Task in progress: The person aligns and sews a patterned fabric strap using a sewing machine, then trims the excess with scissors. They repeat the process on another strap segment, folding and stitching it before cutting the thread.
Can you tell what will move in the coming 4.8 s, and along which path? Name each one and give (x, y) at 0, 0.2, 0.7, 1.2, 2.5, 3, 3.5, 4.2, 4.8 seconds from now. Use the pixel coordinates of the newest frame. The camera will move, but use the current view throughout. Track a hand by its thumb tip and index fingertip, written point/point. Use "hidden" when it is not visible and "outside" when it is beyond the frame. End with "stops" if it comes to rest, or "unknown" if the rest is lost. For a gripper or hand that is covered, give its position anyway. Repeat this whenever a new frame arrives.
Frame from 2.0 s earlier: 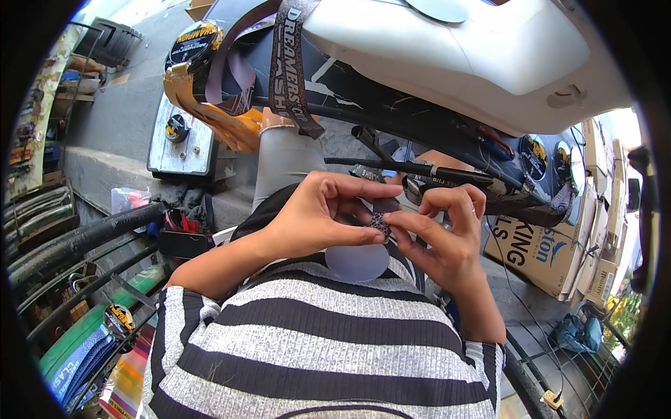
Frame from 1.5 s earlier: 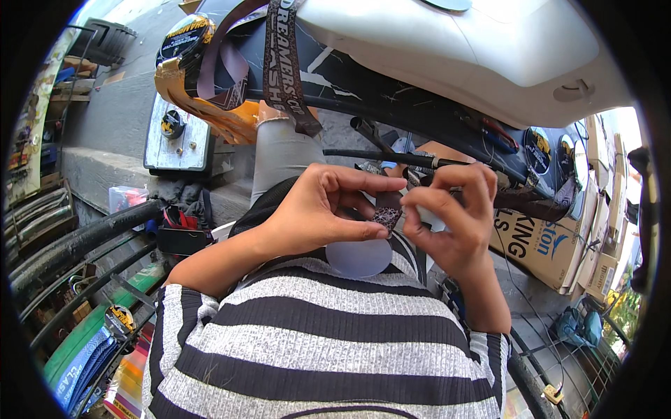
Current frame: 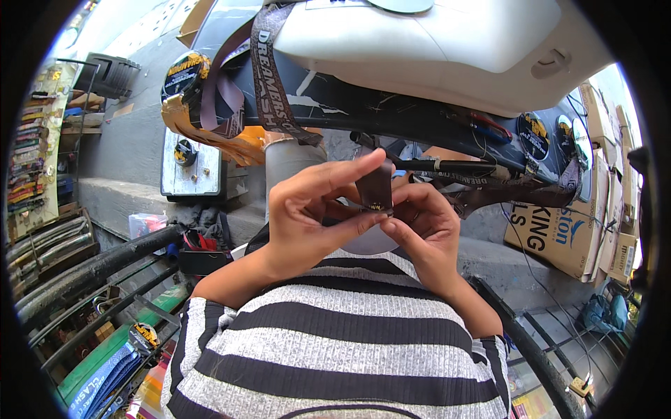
brown patterned strap with round medal: (374, 204) (375, 208) (376, 210) (363, 228) (469, 216) (454, 199) (448, 202) (440, 201) (436, 203)
left hand: (374, 221)/(376, 152) (371, 227)/(379, 171) (361, 230)/(381, 199) (348, 284)/(373, 265) (423, 246)/(427, 231) (434, 231)/(459, 209) (417, 232)/(437, 227) (419, 230)/(437, 207) (406, 222)/(419, 186)
right hand: (382, 230)/(387, 198) (384, 230)/(389, 196) (388, 232)/(391, 211) (385, 242)/(401, 232) (475, 223)/(464, 242) (437, 218)/(469, 218) (444, 204)/(473, 206) (430, 222)/(451, 217) (430, 211)/(452, 213)

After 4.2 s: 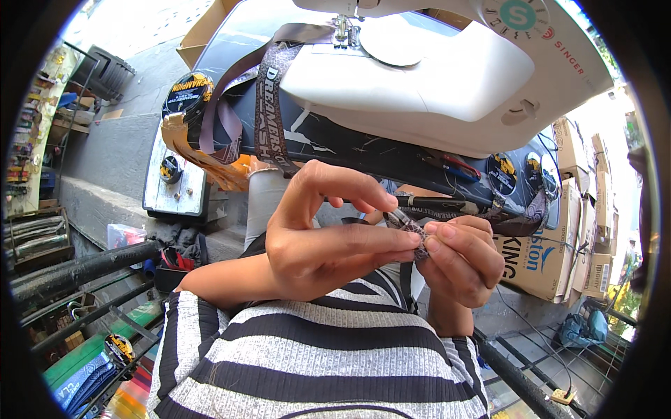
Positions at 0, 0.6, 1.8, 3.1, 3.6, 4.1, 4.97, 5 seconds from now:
brown patterned strap with round medal: (413, 233) (410, 234) (400, 228) (398, 224) (391, 233) (378, 221) (396, 200) (392, 204)
left hand: (394, 257)/(411, 237) (384, 250)/(396, 220) (376, 234)/(386, 231) (368, 247)/(385, 236) (373, 268)/(381, 253) (347, 234)/(345, 233) (355, 239)/(364, 192) (355, 240)/(364, 191)
right hand: (404, 251)/(422, 246) (404, 242)/(423, 243) (401, 241)/(409, 241) (397, 245)/(401, 244) (388, 252)/(405, 246) (397, 251)/(394, 245) (414, 238)/(416, 230) (413, 238)/(416, 230)

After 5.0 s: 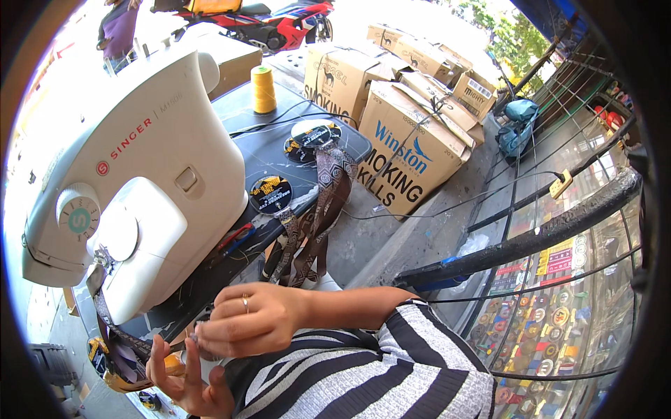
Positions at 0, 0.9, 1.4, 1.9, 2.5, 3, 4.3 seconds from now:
brown patterned strap with round medal: (195, 335) (193, 339) (194, 348) (204, 345) (220, 341) stops
left hand: (209, 367)/(187, 339) (195, 363)/(190, 346) (202, 359)/(194, 364) (232, 372)/(212, 369) (231, 361)/(216, 364) (212, 361)/(204, 364) (212, 363)/(207, 362)
right hand: (219, 341)/(211, 339) (217, 345)/(208, 339) (222, 356)/(209, 350) (241, 366)/(228, 361) (239, 347)/(228, 351) (237, 344)/(228, 345) (240, 352)/(227, 350)

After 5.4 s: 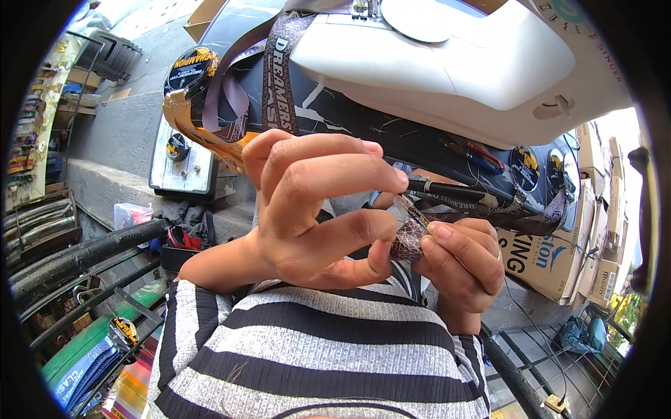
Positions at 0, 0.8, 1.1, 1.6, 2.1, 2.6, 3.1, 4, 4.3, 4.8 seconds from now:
brown patterned strap with round medal: (409, 235) (413, 230) (405, 225) (409, 227) (429, 219) (492, 266) (523, 296) (481, 286) (467, 271) (424, 234)
left hand: (378, 232)/(372, 233) (387, 232)/(386, 236) (396, 239)/(391, 237) (376, 217)/(367, 205) (412, 267)/(427, 240) (465, 198)/(475, 230) (485, 283)/(477, 302) (474, 281)/(467, 272) (461, 265)/(448, 263) (422, 228)/(411, 238)
right hand: (402, 247)/(424, 245) (404, 250)/(424, 249) (409, 241)/(419, 248) (428, 224)/(431, 233) (483, 247)/(479, 228) (492, 262)/(490, 254) (528, 285)/(524, 282) (485, 280)/(483, 271) (477, 267)/(467, 258) (442, 238)/(449, 224)

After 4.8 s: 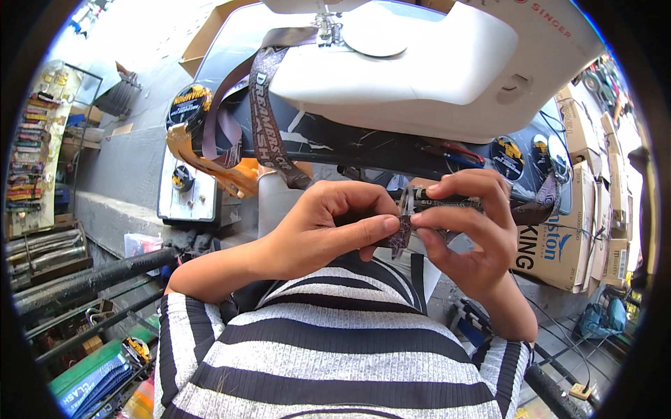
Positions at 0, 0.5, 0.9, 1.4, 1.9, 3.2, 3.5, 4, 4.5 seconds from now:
brown patterned strap with round medal: (402, 228) (396, 225) (396, 225) (395, 226) (393, 231) (377, 272) (380, 263) (370, 224) (336, 83)
left hand: (395, 222)/(390, 235) (395, 226)/(396, 240) (389, 221)/(394, 236) (387, 218)/(391, 228) (381, 222)/(382, 234) (357, 279)/(357, 266) (358, 277)/(359, 260) (347, 222)/(341, 213) (315, 75)/(308, 74)
right hand: (421, 233)/(423, 216) (419, 231)/(418, 229) (426, 233)/(428, 222) (405, 243)/(404, 245) (427, 245)/(434, 216) (382, 287)/(381, 267) (384, 270)/(382, 259) (372, 242)/(375, 207) (373, 118)/(350, 65)

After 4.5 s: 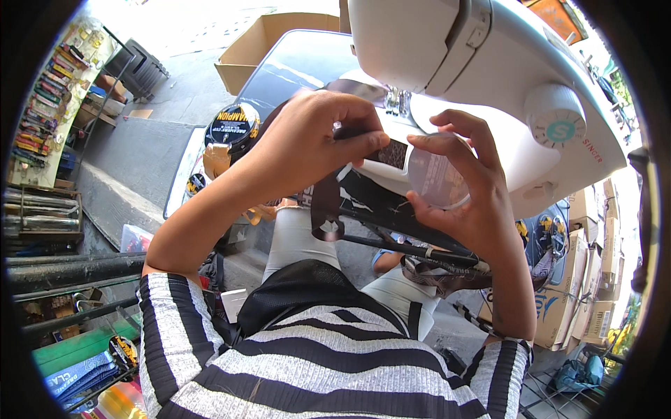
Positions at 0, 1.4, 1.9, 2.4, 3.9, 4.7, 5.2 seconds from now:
brown patterned strap with round medal: (398, 157) (397, 125) (397, 124) (395, 121) (398, 120) (400, 115) (403, 111)
left hand: (382, 144)/(373, 139) (379, 121)/(363, 110) (384, 115)/(365, 116) (386, 110)/(365, 112) (386, 112)/(380, 108) (389, 106)/(382, 105) (388, 100)/(379, 102)
right hand: (421, 196)/(419, 146) (430, 162)/(407, 124) (433, 158)/(412, 123) (422, 148)/(413, 116) (427, 150)/(416, 120) (428, 147)/(420, 117) (424, 141)/(426, 113)

